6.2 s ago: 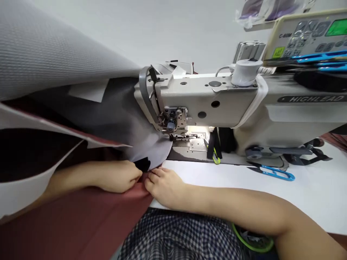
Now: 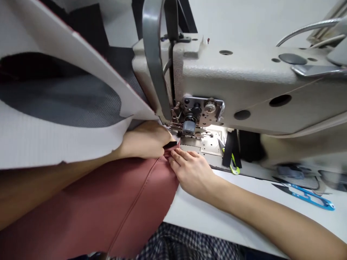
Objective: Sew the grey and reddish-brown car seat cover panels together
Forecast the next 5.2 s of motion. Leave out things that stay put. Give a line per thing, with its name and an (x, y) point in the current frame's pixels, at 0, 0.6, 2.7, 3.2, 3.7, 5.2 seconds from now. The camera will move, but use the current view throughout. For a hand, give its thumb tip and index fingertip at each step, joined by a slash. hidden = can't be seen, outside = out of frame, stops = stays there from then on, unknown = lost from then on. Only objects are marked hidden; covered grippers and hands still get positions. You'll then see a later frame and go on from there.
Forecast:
grey and reddish-brown car seat cover: (87, 126) (86, 127) (69, 122) (70, 119) (68, 130) (88, 134)
right hand: (175, 170)/(169, 157) (178, 161)/(173, 153) (114, 215)/(127, 175) unknown

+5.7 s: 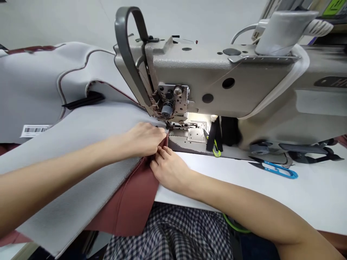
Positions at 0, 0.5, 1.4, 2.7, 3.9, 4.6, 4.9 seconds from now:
grey and reddish-brown car seat cover: (81, 126) (71, 134) (72, 130) (75, 126) (75, 129) (77, 123) (79, 122)
left hand: (154, 140)/(158, 141) (154, 143)/(157, 144) (155, 141)/(159, 144) (163, 137)/(165, 138) (153, 153)/(163, 148) (155, 145)/(164, 141) (156, 140)/(165, 137)
right hand: (152, 168)/(154, 161) (154, 167)/(152, 159) (150, 172)/(152, 169) (148, 185)/(151, 182) (141, 199)/(144, 193) (146, 187)/(146, 183) (147, 181)/(147, 176)

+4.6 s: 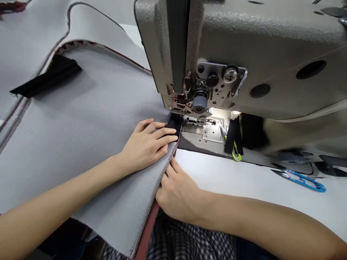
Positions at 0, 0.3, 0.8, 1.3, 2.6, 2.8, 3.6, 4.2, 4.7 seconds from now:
grey and reddish-brown car seat cover: (73, 108) (76, 106) (69, 102) (66, 106) (68, 99) (63, 98) (59, 104) (55, 109) (56, 105)
left hand: (167, 142)/(177, 138) (168, 136)/(178, 133) (168, 133)/(180, 130) (166, 136)/(178, 133) (169, 130)/(178, 127) (172, 134)/(177, 129) (177, 141)/(178, 135) (174, 140)/(178, 136) (177, 134)/(177, 133)
right hand: (155, 189)/(155, 183) (157, 182)/(156, 176) (158, 182)/(158, 171) (153, 202)/(149, 190) (154, 190)/(152, 183) (150, 193)/(148, 181) (207, 139)/(202, 134) (213, 123)/(205, 125) (216, 126)/(205, 124)

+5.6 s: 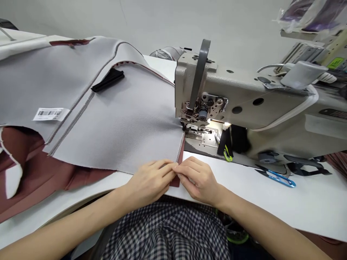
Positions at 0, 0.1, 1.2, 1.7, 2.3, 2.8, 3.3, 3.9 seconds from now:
grey and reddish-brown car seat cover: (95, 112) (98, 112) (110, 107) (110, 102) (114, 96) (113, 97) (112, 92) (104, 87)
left hand: (168, 176)/(175, 171) (164, 166)/(174, 153) (166, 164)/(180, 156) (172, 155)/(182, 149) (171, 145)/(184, 140) (169, 149)/(177, 154) (166, 138)/(177, 145) (172, 125)/(180, 130)
right hand: (183, 173)/(174, 172) (170, 185)/(165, 183) unknown

